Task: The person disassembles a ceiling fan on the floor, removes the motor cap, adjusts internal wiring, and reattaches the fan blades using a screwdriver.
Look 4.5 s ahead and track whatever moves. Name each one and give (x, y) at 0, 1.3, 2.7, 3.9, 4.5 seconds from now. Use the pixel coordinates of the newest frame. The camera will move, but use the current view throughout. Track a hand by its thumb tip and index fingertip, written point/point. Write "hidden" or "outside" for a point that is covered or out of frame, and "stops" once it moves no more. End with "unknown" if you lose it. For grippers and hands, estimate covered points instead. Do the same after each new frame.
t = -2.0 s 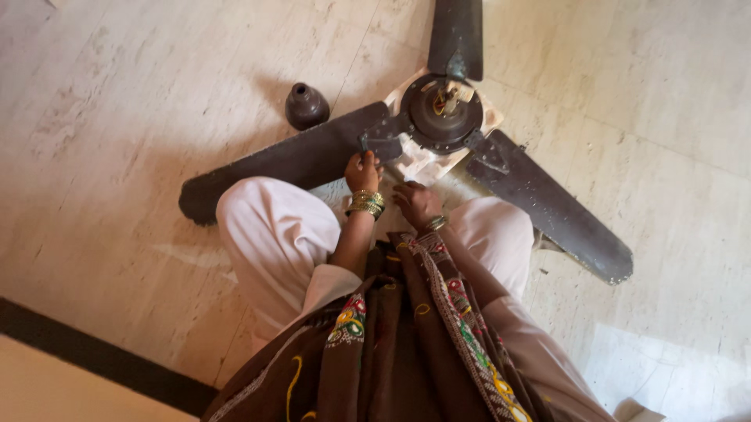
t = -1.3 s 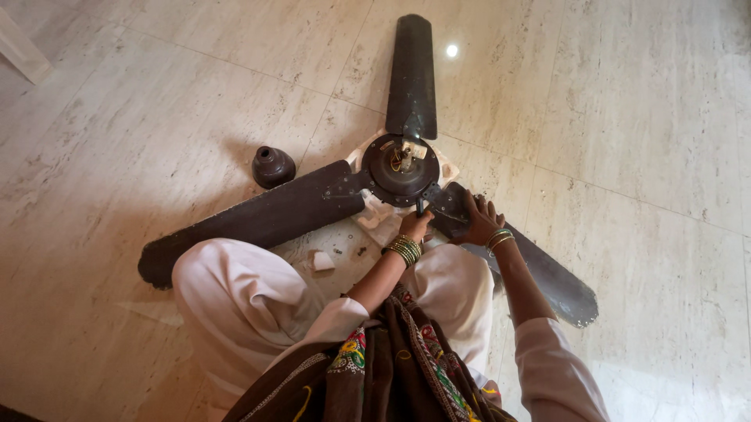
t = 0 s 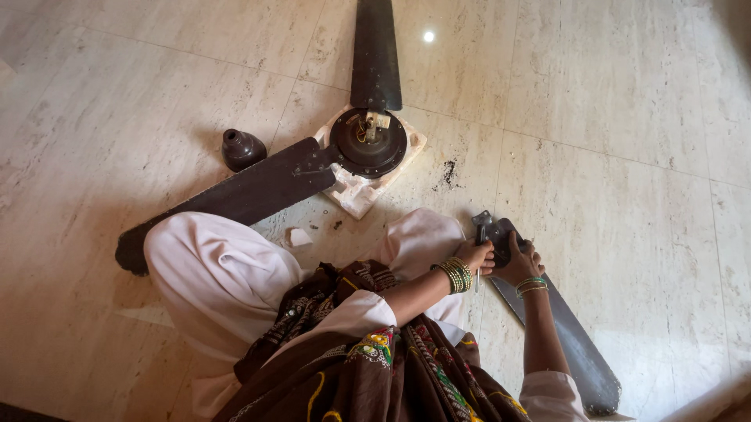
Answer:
dark brown fan blade: (552, 319) (575, 323) (559, 315) stops
dark-handled screwdriver: (480, 238) (489, 256) (448, 173) (323, 192) (336, 201)
left hand: (492, 241)/(493, 248) (495, 267)/(486, 270) (452, 180)/(446, 177) (334, 195)/(327, 201) (349, 205)/(346, 215)
right hand: (480, 274)/(512, 228) (511, 280)/(549, 238) (493, 283)/(487, 275) (369, 236)/(374, 229) (346, 229)/(351, 206)

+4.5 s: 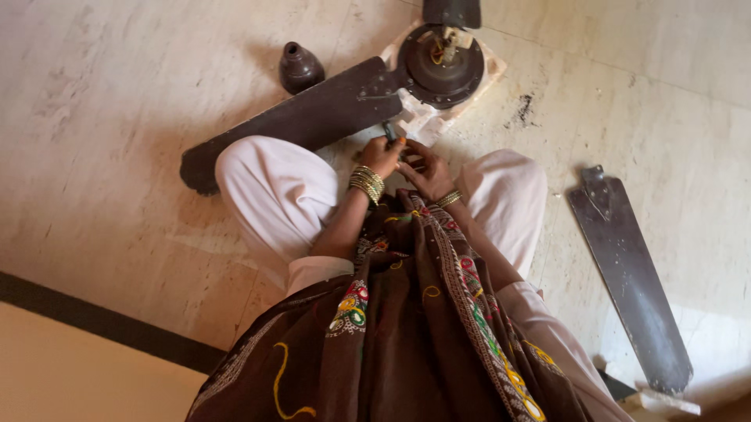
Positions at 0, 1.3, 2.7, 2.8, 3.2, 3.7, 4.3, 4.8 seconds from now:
dark-handled screwdriver: (390, 134) hidden (426, 69) (426, 69) (428, 68) (431, 67) hidden hidden
left hand: (403, 139)/(398, 150) (418, 138)/(408, 134) (424, 87)/(426, 68) (426, 88)/(427, 67) (430, 84)/(435, 65) (431, 84)/(435, 62) (432, 78)/(432, 62) (435, 78)/(431, 67)
right hand: (400, 166)/(407, 141) (463, 87)/(488, 62) (430, 61)/(433, 39) (428, 60)/(433, 45) (434, 64)/(436, 48) (433, 57)/(435, 46) (424, 67)/(425, 52) (431, 69)/(431, 55)

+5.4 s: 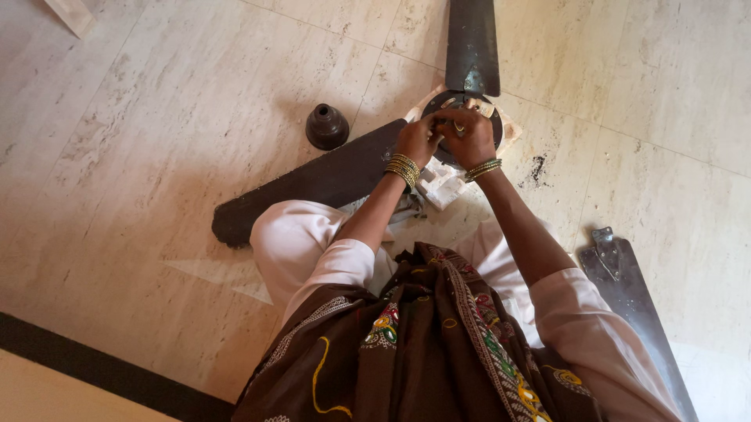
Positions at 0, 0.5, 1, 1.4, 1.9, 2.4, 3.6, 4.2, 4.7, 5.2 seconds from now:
right hand: (441, 125)/(437, 113) (443, 127)/(444, 118) (442, 124)/(446, 109) (450, 122)/(453, 105) (452, 124)/(449, 107) (453, 124)/(444, 102) (442, 124)/(439, 109) (437, 119)/(440, 108) (433, 120)/(435, 107) (433, 121)/(426, 114)

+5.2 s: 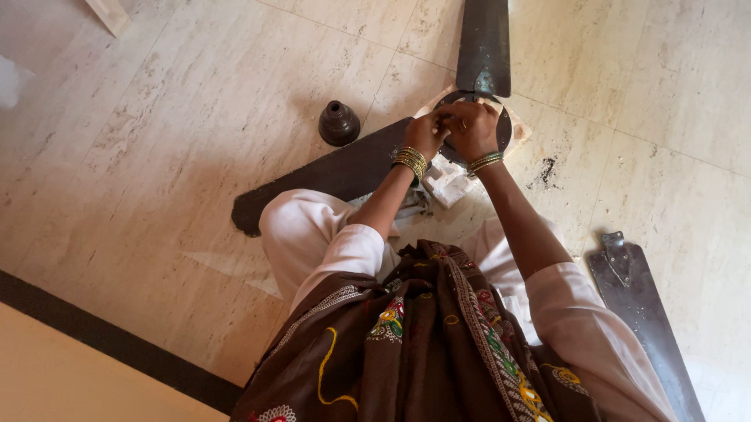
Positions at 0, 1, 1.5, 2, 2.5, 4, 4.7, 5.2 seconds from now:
dark-handled screwdriver: hidden (429, 110) (411, 135) (415, 137) (413, 139) (421, 144) stops
left hand: (451, 127)/(448, 116) (439, 116)/(429, 121) (417, 140)/(421, 146) (419, 141)/(422, 151) (419, 143)/(422, 152) (431, 146)/(430, 154) (425, 146)/(421, 150) (425, 146)/(419, 147)
right hand: (445, 121)/(439, 113) (455, 118)/(454, 110) (443, 142)/(447, 141) (444, 140)/(441, 140) (443, 137)/(439, 135) (446, 139)/(438, 139) (445, 137)/(445, 140) (447, 143)/(439, 142)

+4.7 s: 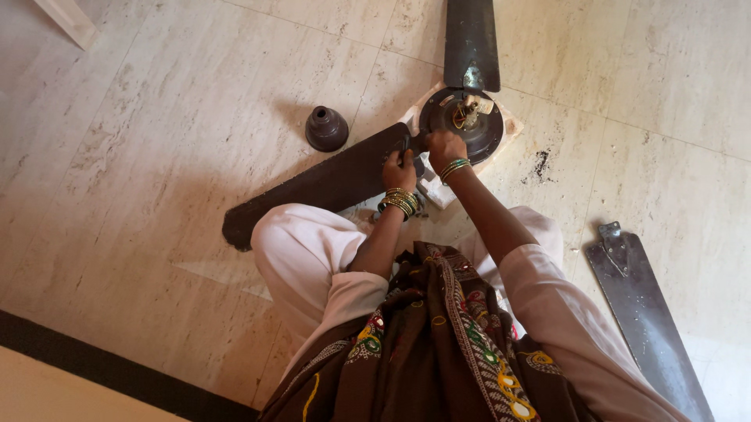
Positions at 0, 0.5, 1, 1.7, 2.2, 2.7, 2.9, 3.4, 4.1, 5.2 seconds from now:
dark brown fan blade: (323, 185) (323, 185) (323, 185) (323, 185) (323, 185) (323, 185) (323, 185) (323, 185) (311, 178) (417, 83)
dark-handled screwdriver: (404, 147) (405, 147) (405, 149) (397, 145) (396, 154) (369, 164) (374, 164) (391, 173) (421, 184) (511, 62)
left hand: (411, 149)/(408, 154) (411, 150)/(405, 151) (414, 152)/(407, 156) (405, 147)/(399, 153) (405, 157)/(405, 167) (378, 163)/(380, 170) (384, 166)/(381, 177) (401, 176)/(396, 185) (397, 110)/(390, 106) (395, 36)/(382, 49)
right hand: (430, 140)/(430, 143) (432, 145)/(424, 145) (430, 144)/(424, 143) (488, 151)/(488, 144) (551, 194)/(557, 185) (424, 195)/(422, 189) (446, 204)/(450, 195) (418, 199)/(422, 192) (407, 194)/(409, 201) (477, 71)/(475, 73)

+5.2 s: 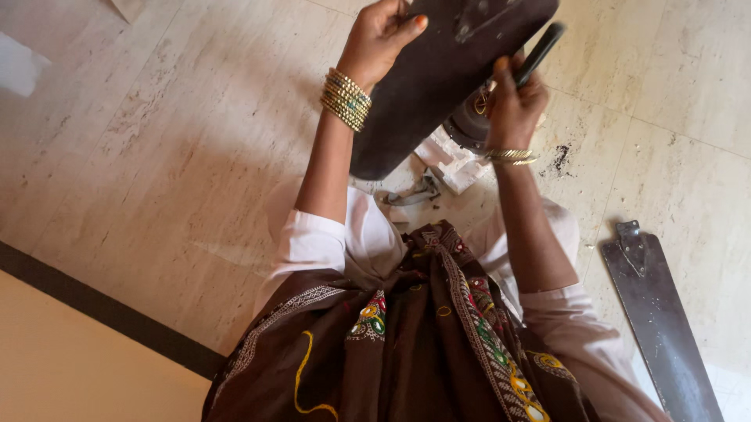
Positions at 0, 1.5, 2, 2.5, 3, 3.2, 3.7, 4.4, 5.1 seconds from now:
dark brown fan blade: (440, 70) (519, 238) (517, 238) (493, 123) (437, 112) (436, 113) (427, 119) (432, 124) (439, 130)
dark-handled screwdriver: (536, 56) (605, 178) (580, 239) hidden hidden hidden hidden hidden hidden
grey cloth rag: (411, 193) (411, 193) (411, 193) (411, 193) (402, 194) (415, 179) (451, 172) (462, 177) (492, 173)
left hand: (421, 24)/(406, 37) (455, 168)/(467, 170) (449, 165)/(459, 165) (368, 124)/(399, 115) (336, 135)/(357, 121) (337, 135)/(355, 121) (346, 132)/(360, 119) (354, 132)/(367, 120) (361, 138)/(374, 127)
right hand: (501, 64)/(498, 66) (585, 187)/(595, 177) (566, 228)/(574, 221) (600, 153)/(603, 143) (412, 204)/(404, 185) (422, 185)/(417, 177) (461, 182)/(461, 166) (468, 178)/(468, 169) (503, 174)/(509, 165)

